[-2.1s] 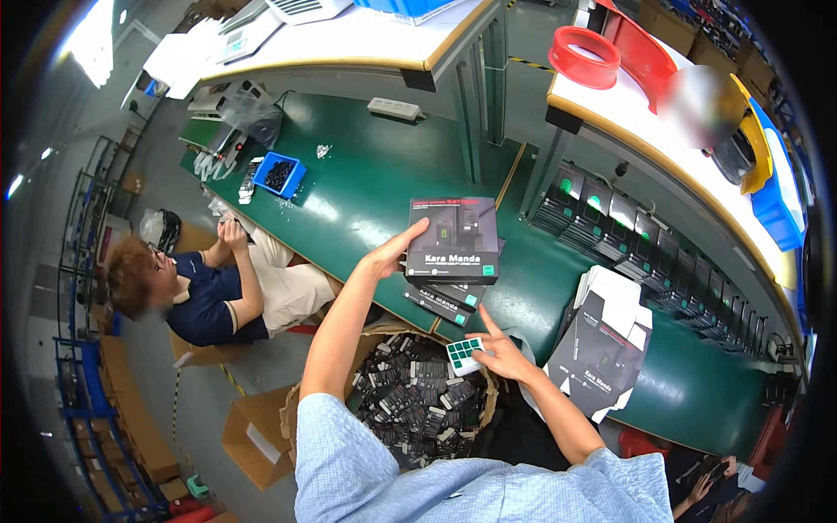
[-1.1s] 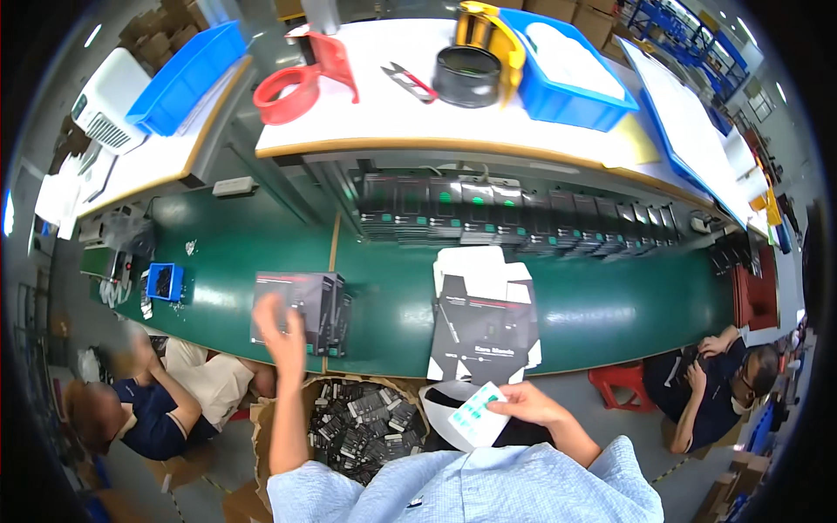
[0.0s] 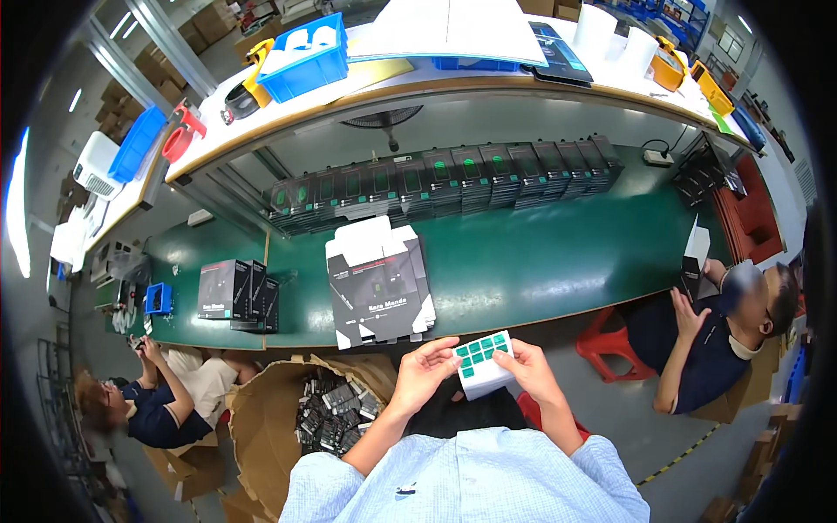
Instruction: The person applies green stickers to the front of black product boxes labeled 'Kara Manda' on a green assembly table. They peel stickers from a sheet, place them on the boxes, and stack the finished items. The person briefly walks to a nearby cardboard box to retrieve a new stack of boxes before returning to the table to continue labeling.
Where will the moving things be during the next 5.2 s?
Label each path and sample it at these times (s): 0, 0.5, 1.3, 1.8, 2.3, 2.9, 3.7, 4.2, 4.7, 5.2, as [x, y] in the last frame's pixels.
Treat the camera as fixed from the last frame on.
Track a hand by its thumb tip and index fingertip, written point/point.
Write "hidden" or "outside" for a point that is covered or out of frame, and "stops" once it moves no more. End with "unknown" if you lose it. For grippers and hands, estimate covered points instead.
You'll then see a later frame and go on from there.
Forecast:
sheet of green stickers: [484, 362] [466, 363] [430, 373] [435, 374] [426, 383] [422, 392] [421, 368] [425, 364] [439, 369] [442, 368]
left hand: [457, 361]/[457, 340] [434, 360]/[437, 345] [419, 348]/[420, 333] [435, 373]/[438, 368] [425, 378]/[428, 369] [427, 374]/[426, 367] [419, 359]/[415, 348] [418, 356]/[416, 350] [414, 305]/[413, 306] [414, 306]/[413, 307]
right hand: [496, 355]/[489, 353] [477, 354]/[470, 349] [438, 361]/[434, 360] [450, 372]/[449, 362] [444, 370]/[441, 372] [436, 375]/[431, 371] [431, 358]/[427, 357] [434, 357]/[427, 358] [455, 359]/[449, 362] [459, 359]/[453, 362]

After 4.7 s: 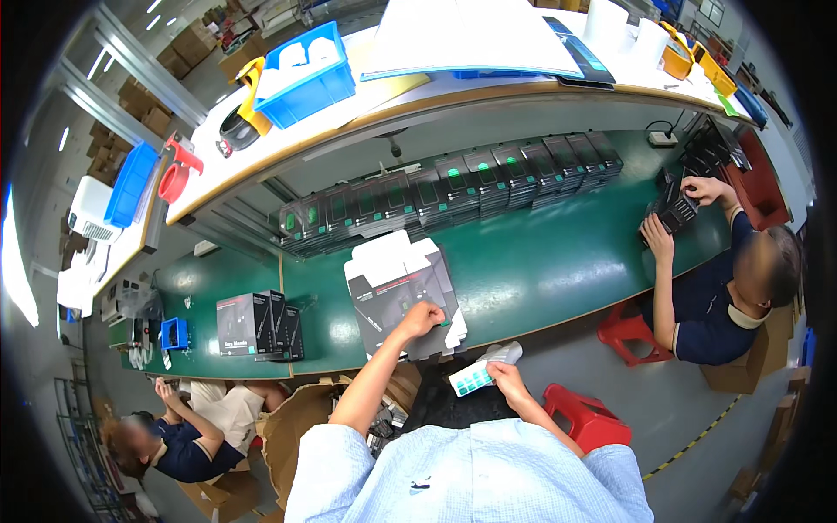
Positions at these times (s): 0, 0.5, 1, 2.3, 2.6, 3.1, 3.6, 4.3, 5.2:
sheet of green stickers: [472, 378] [476, 377] [475, 375] [459, 371] [453, 367] [535, 379] [534, 355] [508, 361] [482, 369]
flat black Kara Manda carton: [400, 298] [400, 298] [400, 298] [400, 298] [400, 306] [488, 314] [534, 284] stops
left hand: [442, 318]/[440, 319] [441, 318]/[440, 319] [441, 318]/[440, 319] [429, 310]/[423, 301] [385, 342]/[354, 343] [458, 344]/[446, 339] [526, 359]/[518, 327] [488, 364]/[486, 352] [465, 370]/[462, 362]
right hand: [487, 366]/[482, 370] [492, 367]/[486, 370] [490, 365]/[484, 368] [465, 352]/[466, 352] [459, 351]/[458, 352] [544, 365]/[541, 364] [552, 345]/[546, 345] [520, 340]/[520, 352] [493, 359]/[493, 354]

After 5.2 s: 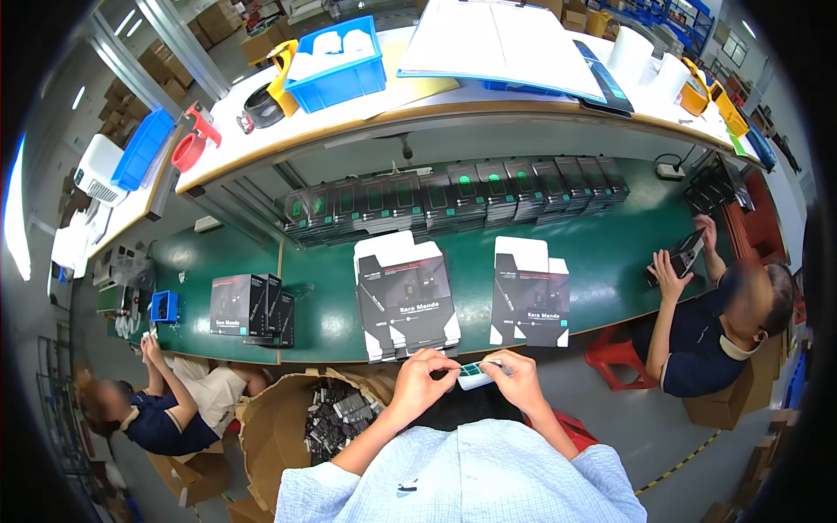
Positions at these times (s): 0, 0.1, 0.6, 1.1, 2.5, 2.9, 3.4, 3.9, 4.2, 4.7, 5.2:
sheet of green stickers: [473, 374] [472, 374] [474, 375] [483, 365] [482, 377] [483, 377] [483, 377] [460, 359] [436, 346] [491, 357] [500, 349]
flat black Kara Manda carton: [405, 295] [405, 295] [405, 295] [405, 295] [405, 295] [405, 295] [405, 295] [405, 295] [407, 300] [482, 306] [502, 291]
left hand: [456, 374]/[454, 366] [455, 371]/[453, 364] [458, 372]/[459, 365] [442, 335]/[440, 333] [440, 310]/[439, 309] [440, 310]/[439, 309] [446, 314]/[439, 310] [427, 294]/[424, 289] [378, 331]/[349, 323] [434, 336]/[420, 318] [426, 346]/[410, 323]
right hand: [485, 365]/[486, 361] [484, 365]/[484, 361] [485, 364]/[485, 362] [493, 360]/[493, 359] [492, 370]/[491, 370] [493, 371]/[491, 372] [493, 370]/[492, 371] [457, 348]/[461, 346] [434, 343]/[439, 340] [501, 347]/[504, 343] [509, 342]/[510, 341]

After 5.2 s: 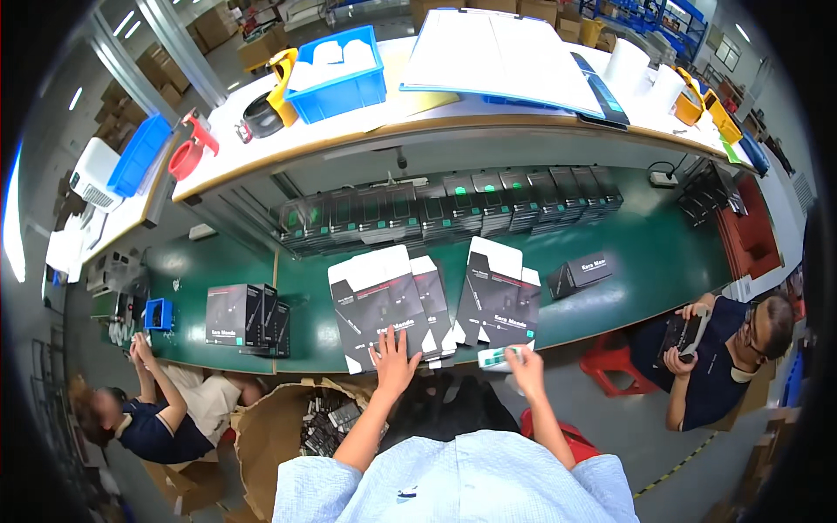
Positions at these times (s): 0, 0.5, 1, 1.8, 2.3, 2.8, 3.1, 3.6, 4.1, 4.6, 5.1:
sheet of green stickers: [497, 358] [458, 382] [454, 381] [461, 385] [463, 386] [463, 386] [463, 386] [463, 389] [463, 388] [429, 378] [467, 393]
flat black Kara Manda carton: [381, 309] [380, 308] [380, 308] [380, 308] [380, 308] [380, 308] [380, 308] [380, 308] [380, 308] [382, 310] [418, 308]
left hand: [423, 356]/[407, 333] [452, 381]/[450, 367] [444, 377]/[442, 370] [416, 321]/[416, 320] [421, 327]/[420, 324] [421, 328]/[420, 325] [421, 327]/[419, 325] [421, 329]/[420, 328] [420, 324]/[414, 320] [373, 339]/[349, 333] [394, 336]/[375, 325]
right hand: [507, 352]/[507, 351] [466, 375]/[464, 370] [459, 370]/[459, 368] [468, 374]/[468, 374] [471, 376]/[471, 376] [470, 376]/[471, 376] [470, 376]/[470, 377] [470, 378]/[471, 378] [470, 378]/[470, 379] [428, 373]/[429, 370] [474, 383]/[472, 380]

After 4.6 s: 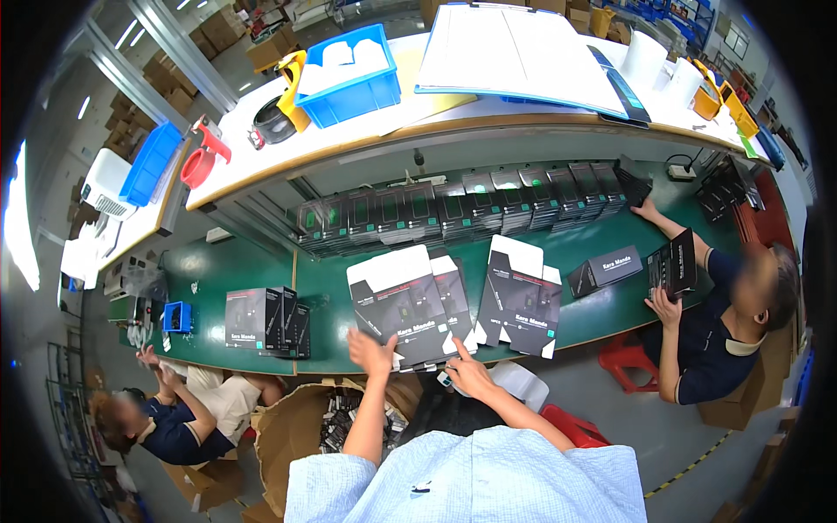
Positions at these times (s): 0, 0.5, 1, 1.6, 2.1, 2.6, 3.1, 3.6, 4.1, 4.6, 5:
sheet of green stickers: [449, 378] [486, 393] [513, 372] [486, 379] [480, 375] [483, 385] [482, 385] [482, 386] [482, 386] [466, 372] [465, 374]
flat black Kara Manda carton: [402, 311] [437, 309] [529, 302] stops
left hand: [392, 339]/[368, 333] [413, 337]/[394, 326] [515, 366]/[514, 351] [482, 370]/[481, 365] [466, 342]/[464, 339] [459, 323]/[460, 322] [459, 324]/[459, 323] [460, 324]/[458, 323] [458, 318]/[451, 313] stops
right hand: [447, 373]/[449, 370] [493, 383]/[491, 380] [521, 366]/[520, 361] [493, 366]/[491, 365] [493, 361]/[493, 367] [497, 373]/[496, 377] [497, 371]/[497, 377] [496, 373]/[495, 378] [493, 373]/[493, 379] [472, 356]/[475, 354] [472, 358]/[476, 356]

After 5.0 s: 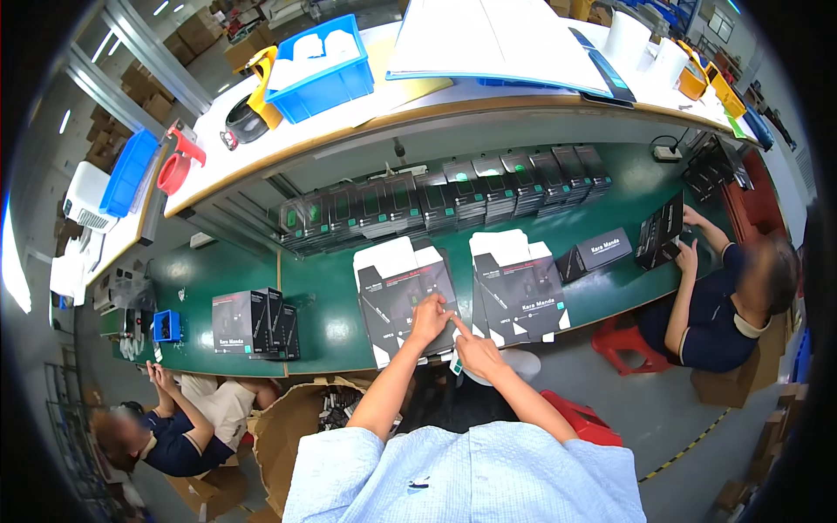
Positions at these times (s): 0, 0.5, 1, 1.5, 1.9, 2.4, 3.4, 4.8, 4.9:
sheet of green stickers: [456, 365] [455, 367] [455, 363] [446, 373] [521, 373] [505, 373] [473, 379] stops
flat black Kara Manda carton: [405, 302] [405, 302] [405, 302] [404, 303] [477, 288] [513, 286] stops
left hand: [448, 312]/[442, 304] [454, 314]/[441, 302] [439, 316]/[432, 296] [383, 340]/[353, 332] [457, 327]/[431, 316] [504, 370]/[503, 354] [470, 371]/[470, 367] [444, 317]/[444, 316] [444, 316]/[443, 316]
right hand: [462, 348]/[466, 346] [460, 350]/[466, 350] [461, 346]/[465, 342] [458, 360]/[460, 360] [538, 361]/[532, 358] [516, 365]/[510, 361] [480, 361]/[475, 372] [490, 364]/[485, 364] [490, 364]/[485, 365]

